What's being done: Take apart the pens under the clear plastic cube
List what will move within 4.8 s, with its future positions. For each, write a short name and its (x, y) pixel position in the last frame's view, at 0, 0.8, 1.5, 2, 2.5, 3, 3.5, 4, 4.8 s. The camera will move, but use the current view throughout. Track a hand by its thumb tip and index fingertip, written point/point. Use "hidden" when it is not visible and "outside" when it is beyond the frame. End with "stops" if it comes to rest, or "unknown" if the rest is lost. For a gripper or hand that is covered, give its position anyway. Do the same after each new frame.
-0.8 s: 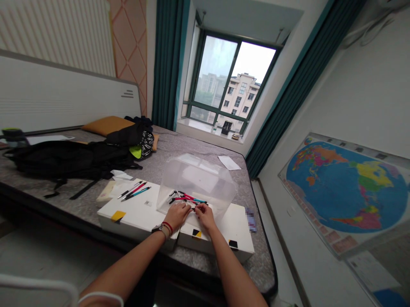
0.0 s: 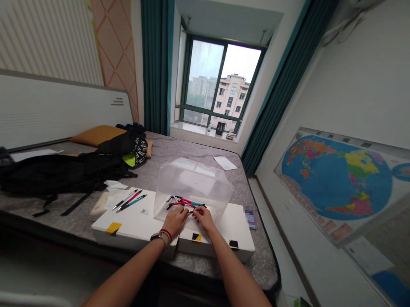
right hand: (193, 209)/(194, 212) (193, 212)/(195, 209) (198, 206)/(197, 211) (198, 206)/(198, 209) (199, 206)/(198, 210) (200, 207)/(203, 202) (198, 207)/(195, 211) (194, 212)/(194, 214) (199, 209)/(198, 209)

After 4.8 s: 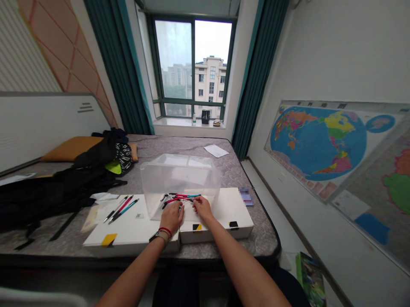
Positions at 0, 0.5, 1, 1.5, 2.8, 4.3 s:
teal pen with black grip: (188, 202) (188, 204) (184, 205) (186, 204) (176, 206) (186, 203)
left hand: (183, 207)/(183, 207) (183, 208)/(184, 206) (182, 208)/(183, 206) (183, 208)/(184, 206) (169, 201)/(172, 200) (184, 207)/(183, 208)
right hand: (194, 201)/(193, 202) (194, 198)/(195, 201) (195, 198)/(199, 195) (195, 203)/(195, 201) (188, 205)/(189, 208) (194, 197)/(194, 198)

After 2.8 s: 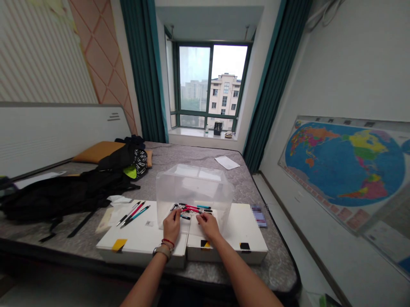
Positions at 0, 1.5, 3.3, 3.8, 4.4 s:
teal pen with black grip: (136, 216) (136, 216) (136, 216) (139, 213) (146, 218)
teal pen with black grip: (186, 217) (196, 215) hidden (203, 208) (203, 208)
left hand: (180, 211)/(182, 210) (194, 220)/(192, 221) (191, 226)/(193, 224) (140, 215)/(139, 211) (149, 218)/(148, 219)
right hand: (198, 217)/(198, 221) (204, 210)/(204, 211) unknown

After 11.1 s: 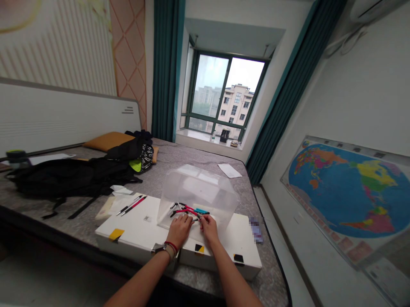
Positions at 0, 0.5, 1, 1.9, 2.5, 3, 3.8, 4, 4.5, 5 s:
left hand: (193, 221)/(193, 220) (190, 222)/(195, 218) (188, 223)/(195, 218) (192, 222)/(197, 212) (193, 222)/(194, 218) (192, 223)/(195, 216) (190, 219)/(193, 213) (190, 219)/(192, 214) (191, 221)/(195, 216) (191, 221)/(194, 217)
right hand: (202, 216)/(201, 218) (203, 216)/(206, 212) (198, 217)/(197, 222) (196, 222)/(195, 219) (200, 216)/(199, 217) (195, 224)/(192, 222) (207, 212)/(203, 223) stops

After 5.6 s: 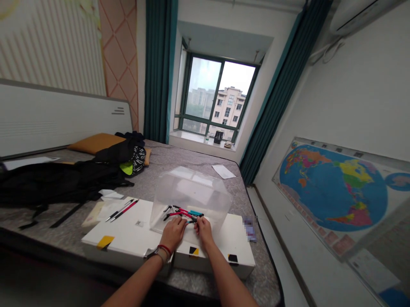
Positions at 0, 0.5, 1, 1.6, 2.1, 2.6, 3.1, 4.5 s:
teal pen with black grip: (191, 222) (190, 222) (189, 222) (189, 220) (185, 217) (185, 216) (185, 212) (190, 224)
left hand: (187, 225)/(188, 224) (188, 225)/(187, 222) (186, 223)/(185, 226) (186, 223)/(186, 219) (182, 226)/(188, 220) (188, 227)/(189, 212) (182, 225)/(189, 215) (188, 225)/(189, 224)
right hand: (198, 216)/(197, 225) (198, 217)/(198, 223) (200, 217)/(199, 219) (197, 220)/(201, 213) (198, 219)/(197, 222) (197, 219)/(196, 223) (197, 218)/(197, 223) (198, 219)/(196, 228)

